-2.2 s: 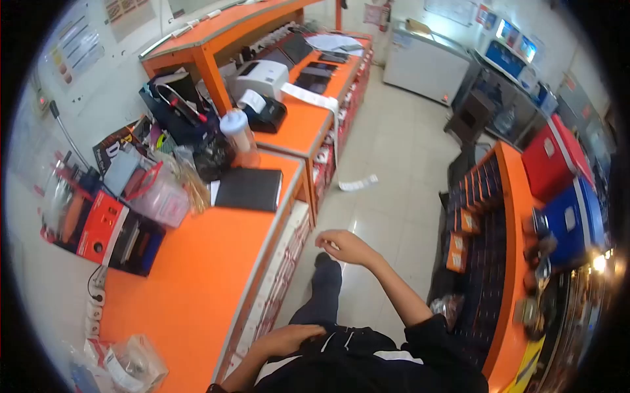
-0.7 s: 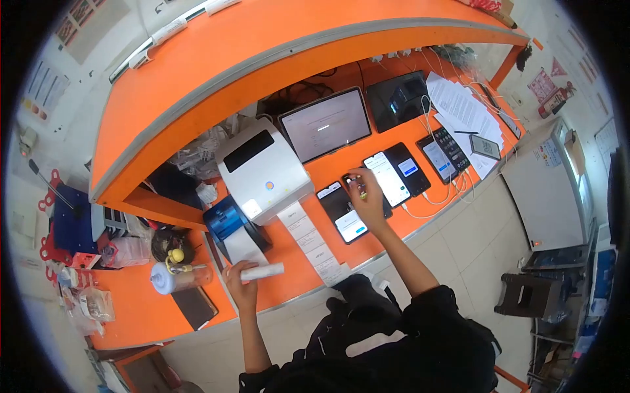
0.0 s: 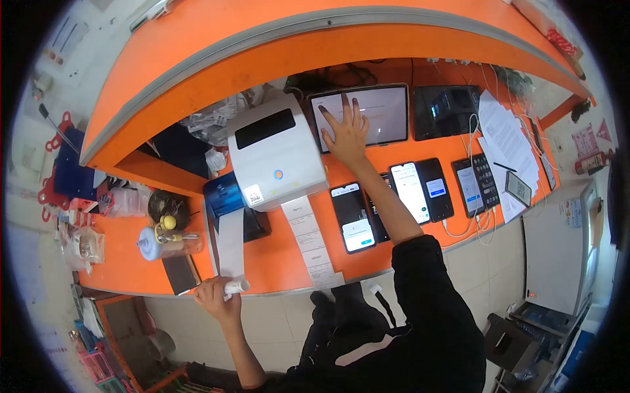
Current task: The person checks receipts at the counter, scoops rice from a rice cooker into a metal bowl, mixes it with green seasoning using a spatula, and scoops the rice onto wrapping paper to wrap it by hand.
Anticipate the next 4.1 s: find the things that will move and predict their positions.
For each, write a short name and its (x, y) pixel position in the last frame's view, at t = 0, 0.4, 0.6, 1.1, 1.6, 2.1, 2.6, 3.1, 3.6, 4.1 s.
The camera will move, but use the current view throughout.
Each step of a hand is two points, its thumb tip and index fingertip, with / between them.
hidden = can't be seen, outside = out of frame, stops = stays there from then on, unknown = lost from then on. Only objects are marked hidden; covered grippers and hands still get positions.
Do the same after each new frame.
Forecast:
long white receipt with QR code: (232, 260) (233, 268) (237, 275) (238, 293) (254, 343) (342, 303) (448, 267) (430, 285) (515, 241) outside
short white order slip: hidden hidden hidden hidden hidden hidden hidden hidden (357, 296) (282, 311)
left hand: (229, 286)/(225, 280) (237, 293)/(230, 293) (246, 297)/(235, 298) (212, 254)/(215, 237) (217, 268)/(241, 243) (318, 317)/(316, 303) (434, 249)/(429, 245) (409, 269)/(404, 271) (359, 288)/(358, 278) (272, 309)/(271, 296)
right hand: (327, 130)/(324, 109) (322, 131)/(324, 106) (282, 262)/(269, 246) (272, 313)/(269, 306) (276, 341)/(270, 325) (382, 247)/(375, 230) (441, 251)/(436, 234) (422, 276)/(427, 263) (521, 246)/(512, 234) outside

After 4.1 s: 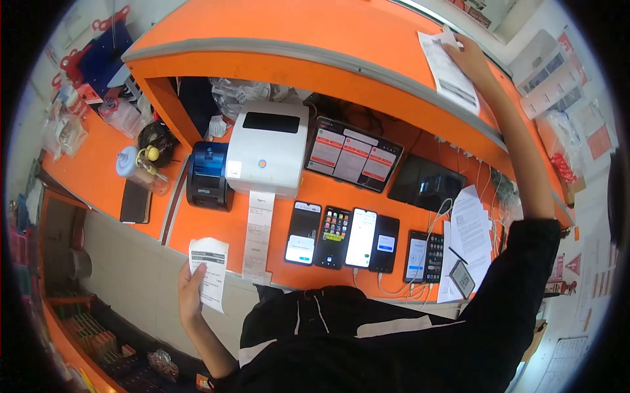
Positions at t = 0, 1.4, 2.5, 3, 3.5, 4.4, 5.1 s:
long white receipt with QR code: (451, 71) (429, 32) (486, 72) stops
short white order slip: (210, 273) (192, 286) (191, 257) (192, 256) (193, 256) hidden (193, 255)
left hand: (202, 267)/(206, 256) (184, 292)/(182, 282) (220, 256)/(202, 252) (217, 254)/(199, 252) (220, 253)/(198, 247) unknown
right hand: (446, 44)/(447, 38) (424, 24)/(429, 29) unknown

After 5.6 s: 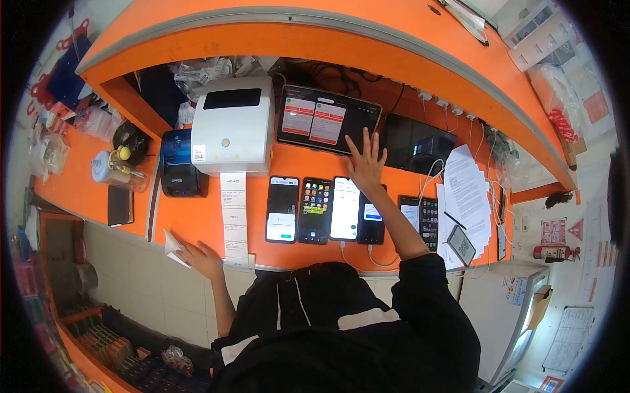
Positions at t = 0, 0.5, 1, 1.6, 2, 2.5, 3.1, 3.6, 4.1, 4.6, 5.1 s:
short white order slip: (174, 248) (180, 246) (187, 331) (111, 379) hidden hidden hidden hidden hidden hidden hidden
left hand: (199, 242)/(183, 242) (190, 254)/(174, 247) (200, 337)/(169, 319) (123, 384)/(112, 385) outside outside outside outside outside outside outside
right hand: (349, 158)/(349, 137) (319, 195)/(316, 172) (192, 334)/(175, 322) (111, 377)/(102, 372) unknown

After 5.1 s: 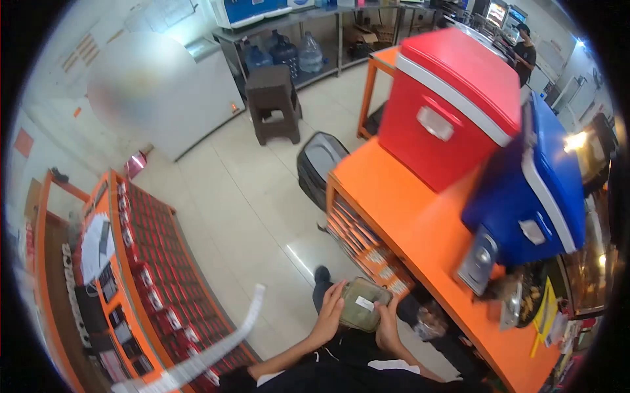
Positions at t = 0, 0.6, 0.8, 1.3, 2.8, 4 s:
square container of green seasoning: (362, 307) (249, 96) (275, 69) (348, 36) (428, 47) (428, 47)
clear square lid with white label: (364, 304) (250, 92) (276, 66) (349, 34) (430, 44) (430, 44)
large silver rice cooker lid: (477, 41) (477, 41) (477, 41) (477, 41) (482, 43) outside
left hand: (342, 300)/(345, 282) (235, 88)/(242, 87) (265, 58)/(273, 60) (343, 28)/(349, 31) (468, 58)/(468, 62) (501, 72)/(501, 73)
right hand: (378, 303)/(386, 289) (257, 86)/(267, 84) (280, 60)/(290, 62) (353, 31)/(361, 35) (495, 35)/(503, 35) outside

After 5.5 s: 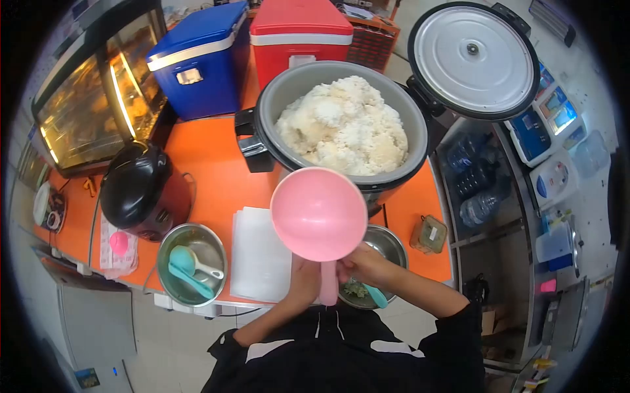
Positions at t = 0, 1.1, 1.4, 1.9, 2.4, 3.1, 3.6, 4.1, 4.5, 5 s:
large silver rice cooker lid: (472, 59) (472, 59) (472, 59) (472, 59) (472, 59) (472, 59) (472, 59) (473, 59) (474, 59) (458, 33)
pink plastic rice scoop: (319, 216) (358, 93) (364, 101) (387, 94) (394, 121) (390, 127) (444, 215) (451, 224) (565, 98) (531, 48)
left hand: (321, 245)/(333, 242) (235, 110)/(234, 97) (237, 110)/(237, 97) (238, 111)/(242, 98) (237, 111)/(243, 98) (239, 112)/(246, 100) (234, 117)/(235, 104) (327, 271)/(317, 256) (339, 277)/(331, 269) (311, 270)/(310, 263)
right hand: (333, 243)/(321, 221) (352, 72)/(360, 79) (360, 83)/(371, 91) (391, 88)/(400, 88) (397, 101)/(406, 108) (388, 125)/(390, 135) (438, 215)/(429, 217) (454, 239)/(464, 233) (555, 100)/(542, 96) (534, 59)/(529, 66)

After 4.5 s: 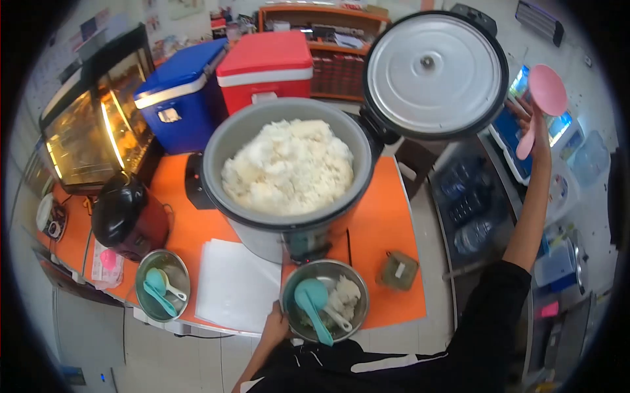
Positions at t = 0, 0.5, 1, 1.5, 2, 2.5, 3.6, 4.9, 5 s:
clear square lid with white label: (400, 270) (400, 270) (400, 270) (400, 270) (397, 269) (409, 230) (401, 236) stops
large silver rice cooker lid: (434, 74) (403, 46) (271, 144) (289, 153) stops
pink plastic rice scoop: (544, 95) (480, 37) (260, 237) (221, 282) (227, 274) stops
left hand: (286, 311)/(280, 303) (257, 301)/(258, 295) (187, 342)/(192, 339) (192, 330)/(188, 320) (302, 315)/(307, 312) (430, 304)/(430, 294) (489, 312)/(485, 296) (481, 334)/(485, 320) (475, 324)/(478, 307)
right hand: (533, 101)/(518, 100) (485, 50)/(483, 62) (271, 231)/(257, 188) (231, 298)/(233, 282) (393, 282)/(402, 251) (403, 247)/(414, 213) (460, 213)/(451, 209) (440, 286)/(442, 283) (439, 291)/(446, 286)

